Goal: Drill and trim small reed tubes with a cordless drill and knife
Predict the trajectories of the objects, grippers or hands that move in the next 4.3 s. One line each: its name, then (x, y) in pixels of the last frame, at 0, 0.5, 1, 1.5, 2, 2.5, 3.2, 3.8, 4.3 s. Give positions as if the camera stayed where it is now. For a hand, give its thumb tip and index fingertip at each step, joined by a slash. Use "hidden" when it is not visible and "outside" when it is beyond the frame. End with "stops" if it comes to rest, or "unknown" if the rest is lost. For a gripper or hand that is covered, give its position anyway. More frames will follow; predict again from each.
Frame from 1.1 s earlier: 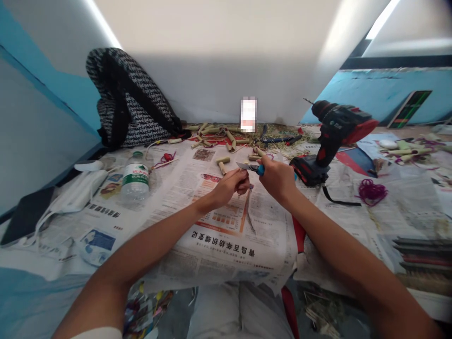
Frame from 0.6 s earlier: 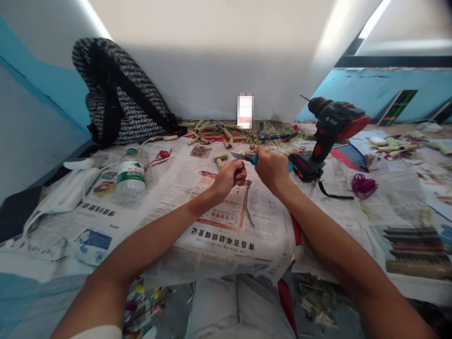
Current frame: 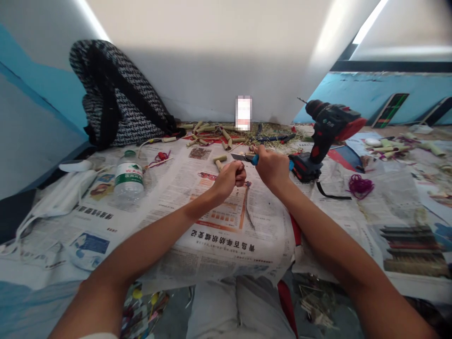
blue utility knife: (256, 160) (259, 160) (254, 170) (253, 172) (254, 174) (253, 174) (264, 174) stops
small pale reed tube: (240, 168) (238, 169) (235, 171) (236, 170) (237, 173) (237, 170) (229, 150) (227, 147) (215, 139)
left hand: (241, 164)/(238, 171) (243, 165)/(236, 175) (246, 170)/(237, 179) (248, 174)/(236, 181) (251, 177)/(235, 183) (251, 170)/(238, 181) (236, 150)/(236, 159) (230, 145)/(231, 156) (214, 143)/(214, 152)
right hand: (261, 152)/(261, 156) (259, 148)/(260, 154) (246, 174)/(249, 170) (243, 178)/(252, 181) (247, 180)/(252, 181) (250, 177)/(251, 175) unknown

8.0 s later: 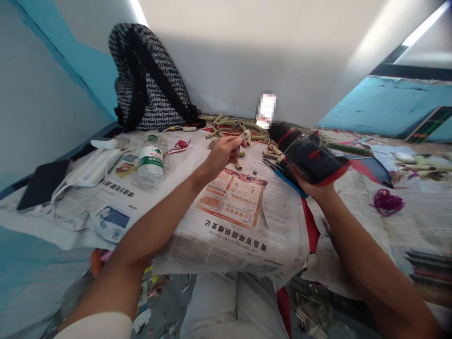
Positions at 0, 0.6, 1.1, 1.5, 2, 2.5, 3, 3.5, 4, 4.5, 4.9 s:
black and red cordless drill: (307, 158) (286, 170) (285, 171) (286, 170) (286, 170) (287, 169) (291, 168) stops
right hand: (285, 169)/(291, 159) (282, 172)/(279, 168) (282, 170)/(284, 173) (281, 170)/(284, 172) (283, 170)/(283, 172) (285, 167)/(288, 175) (283, 169)/(291, 173) (283, 169)/(287, 170) (284, 169)/(288, 170) (281, 170)/(286, 169) (280, 171)/(284, 165)

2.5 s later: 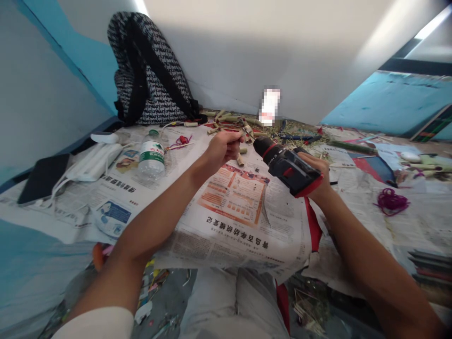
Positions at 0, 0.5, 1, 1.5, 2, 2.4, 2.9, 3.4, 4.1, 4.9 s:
black and red cordless drill: (291, 167) (295, 165) (295, 163) (296, 163) (295, 164) (296, 164) (325, 151) (303, 165) stops
small pale reed tube: (244, 132) (246, 132) (248, 136) (246, 133) (249, 140) (245, 136) (253, 148) (248, 137) stops
left hand: (243, 132)/(242, 142) (243, 133)/(244, 143) (246, 136)/(246, 145) (242, 134)/(243, 142) (248, 138)/(247, 147) (244, 136)/(241, 142) (254, 151)/(253, 158) (249, 139)/(246, 147) stops
right hand: (289, 164)/(291, 173) (287, 166)/(295, 171) (286, 167)/(290, 168) (288, 166)/(292, 167) (285, 167)/(290, 167) (284, 168)/(287, 162) (296, 159)/(304, 148) (289, 170)/(295, 169) unknown

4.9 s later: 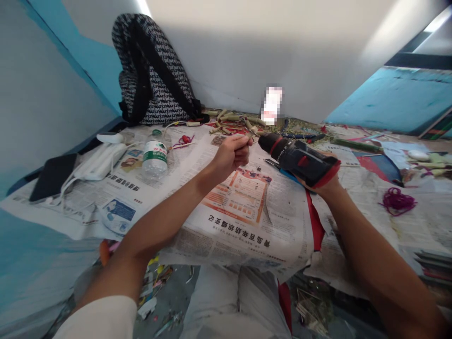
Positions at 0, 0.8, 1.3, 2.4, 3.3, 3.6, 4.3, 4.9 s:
black and red cordless drill: (304, 162) (302, 162) (300, 161) (299, 165) (294, 167) (324, 188) (309, 236) (307, 234)
small pale reed tube: (249, 138) (249, 140) (248, 140) (244, 128) (244, 151) (262, 178) (263, 183) (264, 184)
left hand: (249, 136)/(249, 145) (248, 137)/(250, 146) (247, 137)/(248, 145) (246, 130)/(245, 142) (250, 154)/(245, 159) (263, 179)/(258, 183) stops
right hand: (288, 167)/(297, 168) (283, 169)/(291, 166) (281, 169)/(291, 167) (296, 162)/(289, 154) (288, 164)/(280, 160) (315, 185)/(309, 173) (308, 232)/(297, 222) (306, 231)/(295, 224)

